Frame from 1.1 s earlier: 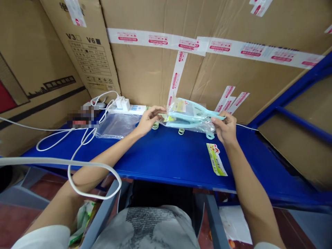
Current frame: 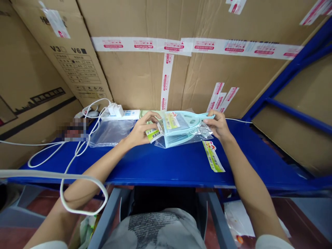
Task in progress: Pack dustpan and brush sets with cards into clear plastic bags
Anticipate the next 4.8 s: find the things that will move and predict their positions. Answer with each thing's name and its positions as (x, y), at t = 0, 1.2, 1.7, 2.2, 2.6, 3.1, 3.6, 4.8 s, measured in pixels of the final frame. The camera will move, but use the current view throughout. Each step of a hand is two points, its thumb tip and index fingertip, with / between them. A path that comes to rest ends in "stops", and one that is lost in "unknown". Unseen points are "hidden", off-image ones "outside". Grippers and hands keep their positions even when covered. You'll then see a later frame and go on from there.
yellow-green label card: (154, 133) (144, 124) (148, 114) (163, 128) (171, 138) (172, 138) (171, 134) (209, 149)
clear plastic bag: (182, 129) (181, 130) (165, 150) (163, 154) stops
light blue dustpan: (183, 133) (182, 133) (166, 154) (165, 156) stops
light blue hand brush: (185, 122) (183, 123) (168, 145) (166, 149) stops
left hand: (161, 135)/(161, 132) (151, 121)/(146, 116) (150, 117)/(143, 118) (156, 132)/(158, 128) (168, 145)/(170, 136) (166, 138)/(169, 128) (162, 134)/(164, 131) (162, 131)/(163, 130)
right hand: (203, 121)/(212, 122) (202, 120)/(211, 122) (184, 144)/(193, 140) (184, 128)/(182, 126) (173, 141)/(173, 117) (179, 135)/(173, 130) (181, 133)/(177, 131) (207, 153)/(213, 155)

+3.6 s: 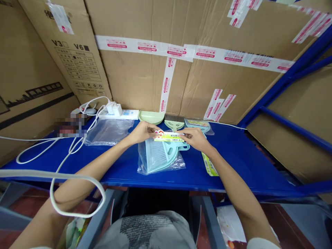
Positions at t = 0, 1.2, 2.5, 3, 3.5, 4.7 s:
yellow-green label card: (169, 136) (205, 153) (170, 127) (169, 128) (169, 131) (194, 129)
yellow-green label card: (210, 165) (210, 165) (167, 128) (167, 128) (168, 132) (194, 129)
left hand: (160, 135)/(162, 133) (160, 132)/(162, 131) (165, 133)/(165, 113) (162, 127)/(161, 124) (165, 133)/(162, 130) (162, 130)/(160, 119)
right hand: (179, 135)/(175, 134) (203, 156)/(209, 158) (179, 138)/(174, 124) (177, 131)/(174, 124) (174, 134)/(173, 129) (194, 136)/(198, 133)

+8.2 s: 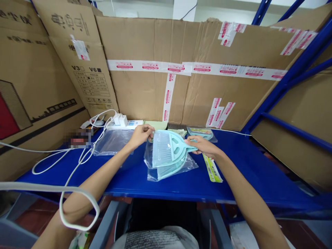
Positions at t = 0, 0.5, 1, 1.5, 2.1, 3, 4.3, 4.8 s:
clear plastic bag: (169, 156) (173, 133) (170, 135) (171, 141) (174, 138) (170, 144) (172, 140) (172, 139)
light blue dustpan: (171, 158) (174, 136) (172, 140) (172, 143) (176, 141) (172, 145) (172, 143) (170, 141)
light blue hand brush: (172, 147) (176, 127) (175, 130) (174, 139) (178, 137) (175, 141) (175, 139) (173, 138)
left hand: (154, 129)/(153, 131) (158, 133)/(156, 130) (160, 141)/(155, 131) (158, 136)/(151, 126) (159, 129)/(160, 125) (166, 140)/(163, 141) (165, 136)/(164, 136) (163, 134)/(163, 134)
right hand: (183, 141)/(188, 146) (192, 128)/(194, 135) (189, 131)/(191, 138) (190, 135)/(192, 141) (192, 133)/(196, 139) (189, 134)/(188, 138) (189, 130)/(188, 131) (189, 131)/(187, 135)

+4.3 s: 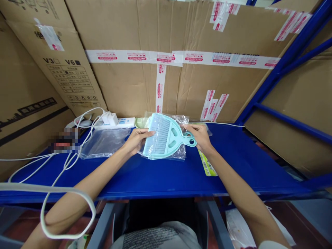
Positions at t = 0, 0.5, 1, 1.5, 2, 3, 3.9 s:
clear plastic bag: (165, 137) (164, 136) (166, 136) (167, 133) (173, 132) (207, 113) (170, 128)
light blue dustpan: (164, 140) (162, 138) (164, 137) (162, 136) (161, 134) (163, 159) (161, 149)
light blue hand brush: (167, 136) (164, 134) (166, 134) (166, 131) (164, 130) (162, 153) (156, 147)
left hand: (157, 133)/(157, 133) (154, 132)/(155, 132) (156, 132)/(158, 132) (154, 130)/(155, 130) (152, 130)/(154, 129) (159, 144)/(158, 144) (148, 122)/(154, 122)
right hand: (182, 125)/(181, 126) (182, 127)/(181, 131) (181, 127)/(182, 130) (183, 125)/(182, 126) (187, 123)/(186, 125) (222, 115)/(233, 108) (181, 132)/(182, 117)

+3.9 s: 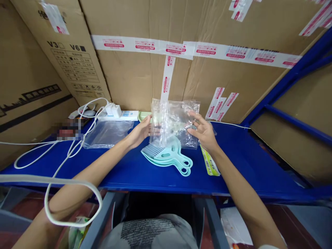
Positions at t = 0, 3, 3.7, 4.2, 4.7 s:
clear plastic bag: (175, 124) (110, 134) (114, 132) (104, 134) (104, 134)
light blue dustpan: (164, 156) (164, 156) (164, 156) (164, 156) (155, 111)
left hand: (153, 116)/(158, 116) (101, 139)/(93, 140) (113, 135)/(114, 130) (127, 113)/(129, 114) (134, 108)/(136, 110)
right hand: (187, 129)/(188, 113) (104, 142)/(112, 130) (107, 141)/(114, 130) (173, 166)/(169, 158) (160, 120)/(160, 119)

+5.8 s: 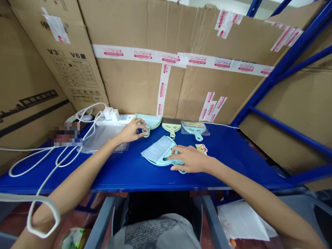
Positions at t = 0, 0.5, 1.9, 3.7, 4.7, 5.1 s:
light blue hand brush: (162, 152) (167, 135) (172, 123) stops
bagged blue dustpan set with card: (195, 129) (195, 129) (195, 129) (195, 129) (197, 128) (204, 126)
left hand: (148, 134)/(147, 133) (148, 133)/(146, 132) (149, 130)/(148, 130) (149, 133)/(148, 123) (145, 123)/(145, 117) (144, 125)/(146, 119)
right hand: (171, 168)/(168, 161) (178, 144)/(176, 144) (169, 126)/(169, 125) (194, 226)/(173, 213) (201, 132)/(204, 124) (223, 123)/(221, 122)

